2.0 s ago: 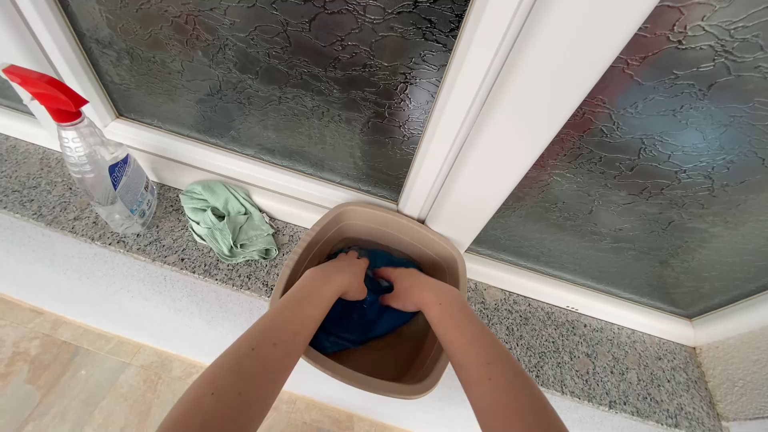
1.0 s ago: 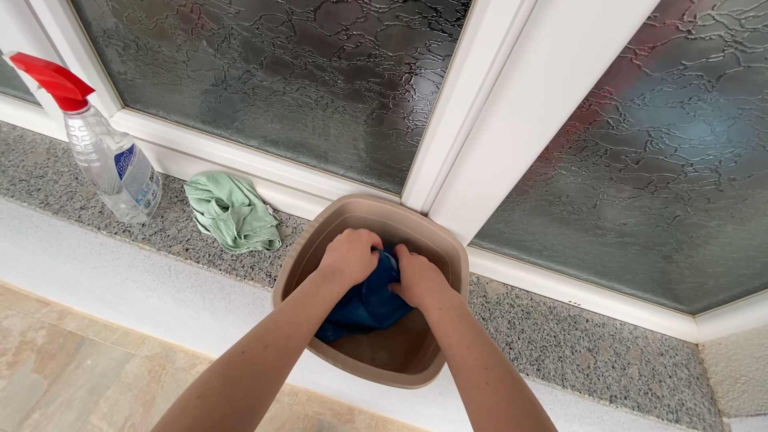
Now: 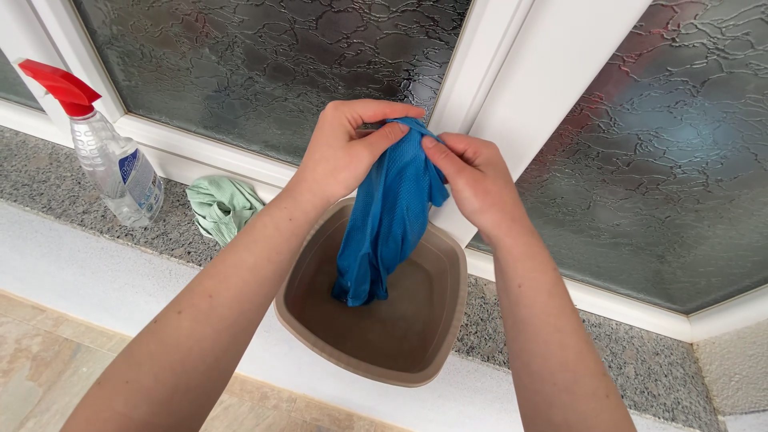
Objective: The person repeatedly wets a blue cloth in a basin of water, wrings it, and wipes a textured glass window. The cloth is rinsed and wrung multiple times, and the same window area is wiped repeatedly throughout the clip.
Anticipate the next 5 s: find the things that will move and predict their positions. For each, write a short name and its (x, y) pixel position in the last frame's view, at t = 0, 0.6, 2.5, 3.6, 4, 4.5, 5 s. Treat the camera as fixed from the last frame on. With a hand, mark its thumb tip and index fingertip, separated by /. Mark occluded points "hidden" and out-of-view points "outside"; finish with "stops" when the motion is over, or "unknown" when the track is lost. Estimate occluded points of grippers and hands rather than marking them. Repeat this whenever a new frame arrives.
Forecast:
blue cloth: (388, 214) (380, 241) (433, 176) (379, 310) (375, 297) (375, 275) (385, 236)
left hand: (406, 123)/(422, 107) (421, 119)/(418, 122) (428, 36)/(449, 38) (363, 278)/(388, 255) (353, 293)/(385, 259) (397, 212)/(405, 206) (413, 224)/(405, 222)
right hand: (421, 135)/(430, 170) (420, 144)/(422, 170) outside/(571, 11) (383, 334)/(391, 271) (390, 324)/(390, 279) (385, 221)/(396, 218) (448, 125)/(442, 102)

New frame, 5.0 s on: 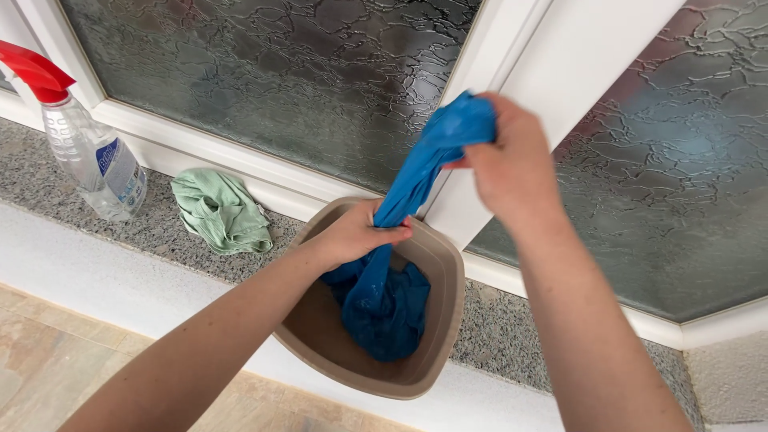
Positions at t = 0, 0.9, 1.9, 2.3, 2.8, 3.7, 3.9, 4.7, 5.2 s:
blue cloth: (386, 246) (383, 242) (379, 213) (383, 282) (391, 268) (379, 264) (376, 260) (367, 253) (383, 254)
left hand: (416, 234)/(407, 231) (383, 200)/(402, 128) (370, 127)/(354, 46) (383, 286)/(452, 246) (344, 263)/(401, 222) (360, 276)/(361, 273) (370, 283)/(368, 275) (370, 267)/(362, 255) (346, 256)/(378, 205)
right hand: (460, 133)/(454, 108) (438, 292)/(442, 269) (364, 253)/(361, 268) (429, 214)/(382, 236) (384, 286)/(374, 274) (388, 272)/(381, 249) (391, 253)/(383, 244) (372, 270)/(362, 227) (384, 250)/(381, 260)

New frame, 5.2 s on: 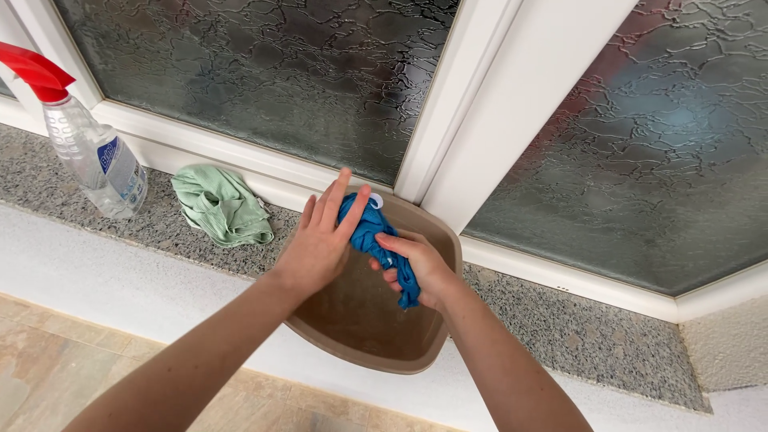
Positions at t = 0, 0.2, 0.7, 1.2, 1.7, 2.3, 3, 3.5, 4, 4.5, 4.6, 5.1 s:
blue cloth: (376, 238) (376, 248) (371, 239) (363, 247) (371, 234) (378, 204) (448, 192) (658, 227) (656, 302) (612, 268) (629, 271) (653, 263)
left hand: (340, 242)/(368, 189) (351, 227)/(384, 203) (366, 263)/(355, 252) (367, 281)/(366, 273) (371, 278)/(365, 271) (364, 233)/(339, 197) (427, 147)/(424, 134) (521, 186)/(536, 142) (700, 228)/(677, 232) (625, 204)/(611, 208) (630, 189)/(618, 202) (688, 66)/(675, 83)
right hand: (376, 234)/(374, 244) (371, 236)/(373, 258) (384, 211)/(398, 257) (374, 224)/(388, 240) (386, 209)/(393, 233) (414, 189)/(408, 204) (474, 188)/(480, 172) outside/(709, 157) outside/(698, 171) (689, 229)/(697, 192) (711, 220)/(713, 190) outside

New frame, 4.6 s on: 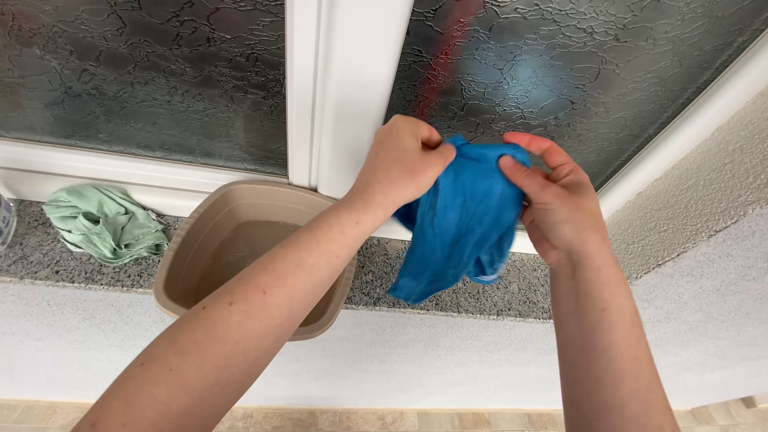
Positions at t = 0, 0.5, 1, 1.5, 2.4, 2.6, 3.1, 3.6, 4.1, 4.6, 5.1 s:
blue cloth: (462, 216) (471, 204) (489, 204) (492, 231) (514, 294) (506, 284) (473, 281) (516, 261) (558, 257) (492, 216) (502, 77)
left hand: (447, 146)/(445, 159) (443, 36)/(443, 51) (437, 40)/(427, 43) (458, 121)/(453, 91) (635, 174)/(594, 201) (575, 205)/(581, 190) (548, 211)/(519, 210) (565, 236)/(544, 229) (565, 246)/(555, 234) (511, 159)/(512, 142) (464, 18)/outside
right hand: (504, 160)/(508, 137) (571, 215)/(562, 158) (595, 243)/(591, 217) (653, 224)/(645, 208) (606, 189)/(578, 209) (562, 237)/(553, 218) (537, 240)/(551, 212) (508, 257)/(478, 250) (507, 255)/(492, 238) (489, 229)/(515, 209) (564, 64)/(623, 24)

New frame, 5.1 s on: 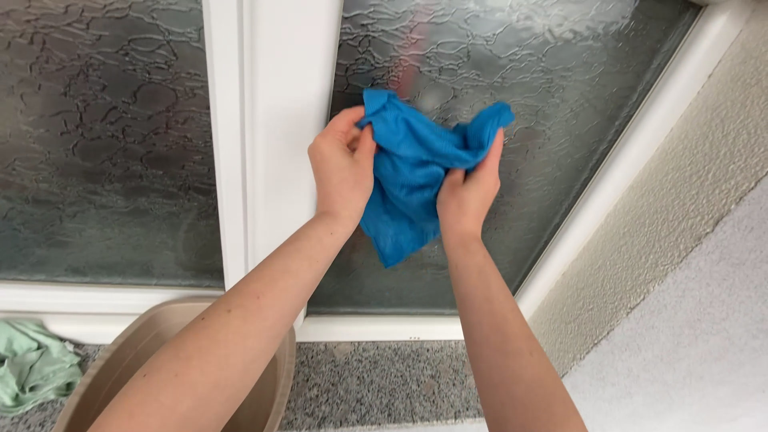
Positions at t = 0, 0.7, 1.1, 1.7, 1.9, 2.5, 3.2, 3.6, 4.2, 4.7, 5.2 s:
blue cloth: (414, 168) (399, 82) (401, 60) (453, 66) (510, 68) (597, 78) (595, 120) (578, 141) (550, 131) (491, 111) (416, 113)
left hand: (368, 125)/(371, 108) (404, 51)/outside (404, 43)/outside (461, 25)/outside (522, 39)/outside (626, 45)/outside (624, 100)/(645, 46) (589, 116)/(622, 76) (574, 112)/(584, 63) (491, 91)/(509, 46) (407, 86)/(413, 41)
right hand: (468, 152)/(504, 120) (400, 21)/outside (412, 15)/outside (465, 19)/outside (525, 28)/outside (640, 38)/outside (632, 94)/(673, 65) (613, 118)/(649, 95) (581, 98)/(633, 89) (515, 92)/(566, 56) (432, 65)/(475, 35)

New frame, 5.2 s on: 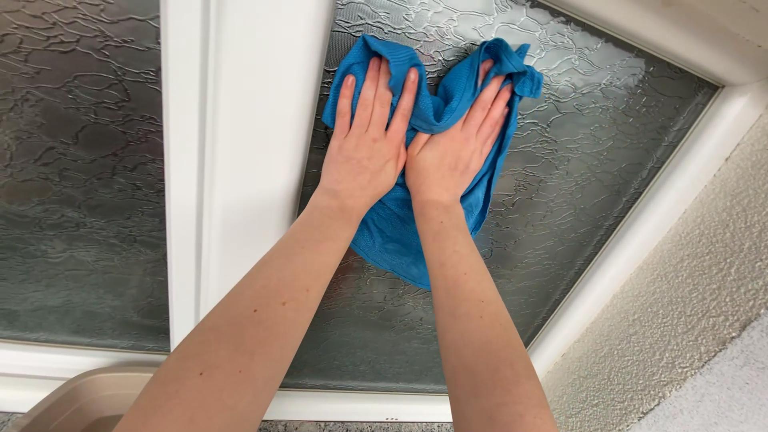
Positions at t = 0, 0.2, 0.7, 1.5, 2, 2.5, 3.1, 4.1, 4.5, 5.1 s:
blue cloth: (414, 156) (389, 155) (369, 188) (412, 203) (493, 217) (531, 238) (544, 272) (488, 268) (439, 255) (378, 248)
left hand: (404, 124)/(414, 71) (390, 131)/(379, 77) (357, 169)/(344, 129) (407, 184)/(399, 142) (491, 198)/(496, 155) (534, 214)/(549, 174) (548, 255)/(576, 221) (481, 245)/(520, 215) (425, 231)/(460, 196) (359, 222)/(375, 182)
right hand: (437, 101)/(490, 69) (407, 102)/(456, 69) (351, 135)/(395, 97) (432, 162)/(456, 123) (519, 178)/(552, 145) (563, 201)/(600, 178) (582, 256)/(620, 241) (521, 248)/(568, 241) (463, 228)/(514, 215) (392, 208)/(439, 191)

